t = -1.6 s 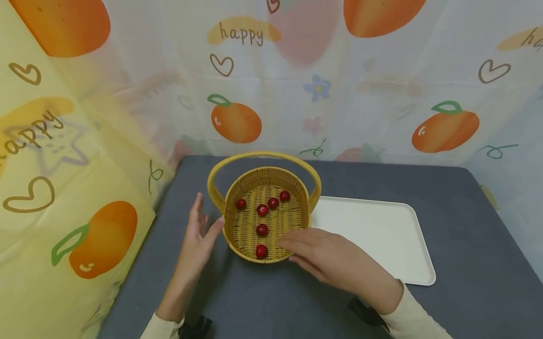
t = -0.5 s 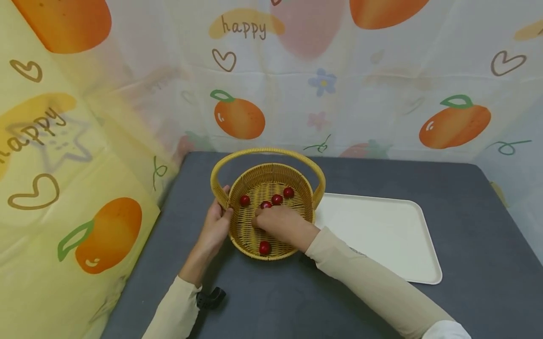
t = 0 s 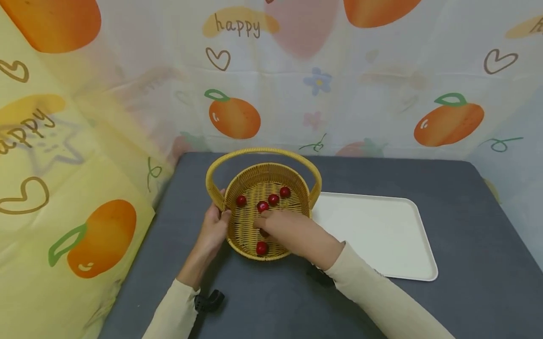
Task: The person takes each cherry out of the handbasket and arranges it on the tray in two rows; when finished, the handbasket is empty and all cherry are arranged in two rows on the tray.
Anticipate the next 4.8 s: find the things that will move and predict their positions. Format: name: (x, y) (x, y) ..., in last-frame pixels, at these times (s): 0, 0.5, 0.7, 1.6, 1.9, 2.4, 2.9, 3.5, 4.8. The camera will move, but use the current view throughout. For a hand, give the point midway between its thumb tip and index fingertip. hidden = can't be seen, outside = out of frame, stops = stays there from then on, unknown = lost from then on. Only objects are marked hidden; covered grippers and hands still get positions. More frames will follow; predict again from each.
red cherry: (264, 232) (327, 240) (351, 230) (337, 208) stops
right hand: (259, 237) (315, 244) (338, 233) (328, 209) (326, 209) (327, 205) (289, 202) (254, 209) (247, 207)

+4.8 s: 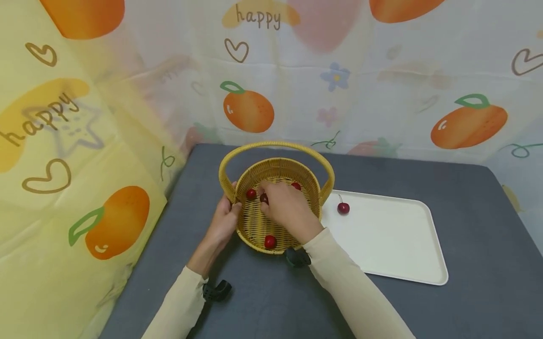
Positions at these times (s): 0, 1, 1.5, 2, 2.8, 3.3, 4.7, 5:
red cherry: (265, 198) (322, 225) (362, 210) stops
right hand: (257, 201) (311, 230) (351, 213) (356, 210) (355, 207) (356, 208) (264, 236) (263, 242)

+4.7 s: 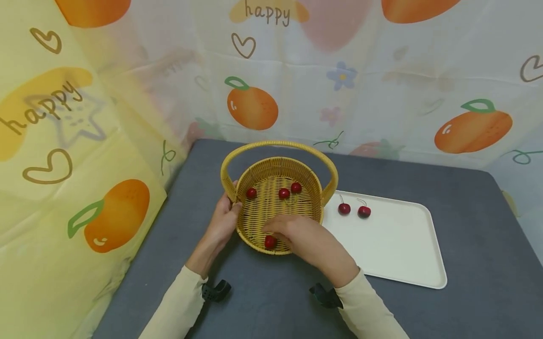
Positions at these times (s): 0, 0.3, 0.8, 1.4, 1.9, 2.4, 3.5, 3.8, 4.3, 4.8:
red cherry: (271, 242) (270, 244) (270, 245) (275, 235) (331, 232) (391, 215) (385, 215) stops
right hand: (265, 235) (263, 241) (263, 248) (268, 238) (324, 234) (382, 215) (378, 215) (379, 213) (380, 214) (382, 204)

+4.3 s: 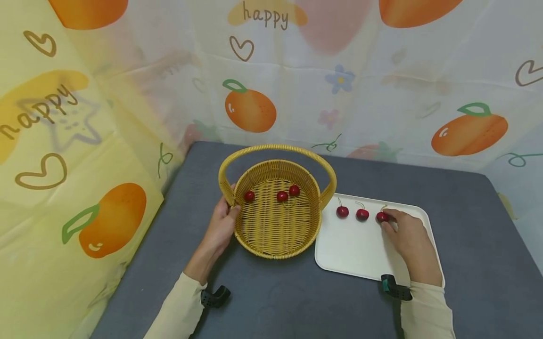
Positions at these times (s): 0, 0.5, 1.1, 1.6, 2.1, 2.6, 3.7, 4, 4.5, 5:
red cherry: (249, 197) (249, 197) (249, 197) (247, 196) (245, 196) (249, 196) (353, 230) (352, 236) (347, 236) (345, 237)
right hand: (378, 217) (380, 207) (271, 203) (240, 193) (241, 198) (247, 199) (346, 233) (346, 237) (340, 238) (339, 240)

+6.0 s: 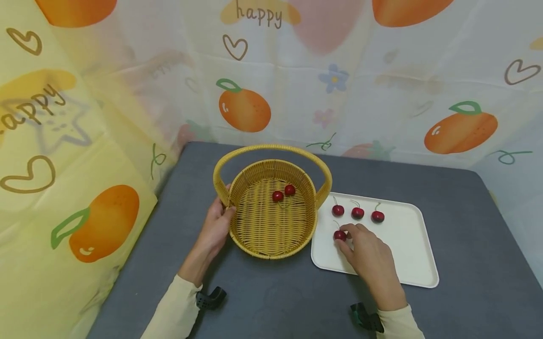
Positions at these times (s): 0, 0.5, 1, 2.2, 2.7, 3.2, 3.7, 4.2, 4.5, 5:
red cherry: (277, 196) (277, 196) (277, 196) hidden (262, 199) (286, 216) (351, 235) (365, 241) stops
right hand: (333, 237) (331, 230) (289, 203) (266, 199) (257, 200) (280, 218) (342, 236) (358, 244) stops

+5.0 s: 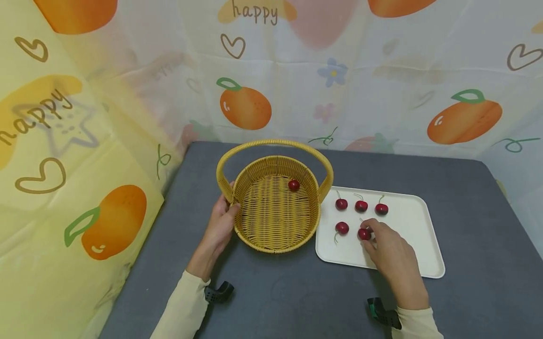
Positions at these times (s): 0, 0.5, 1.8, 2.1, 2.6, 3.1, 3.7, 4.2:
red cherry: (294, 186) (294, 186) hidden hidden hidden hidden (300, 220) (381, 235)
right hand: (357, 236) (358, 234) (279, 190) (279, 187) (284, 191) (281, 192) (293, 224) (371, 235)

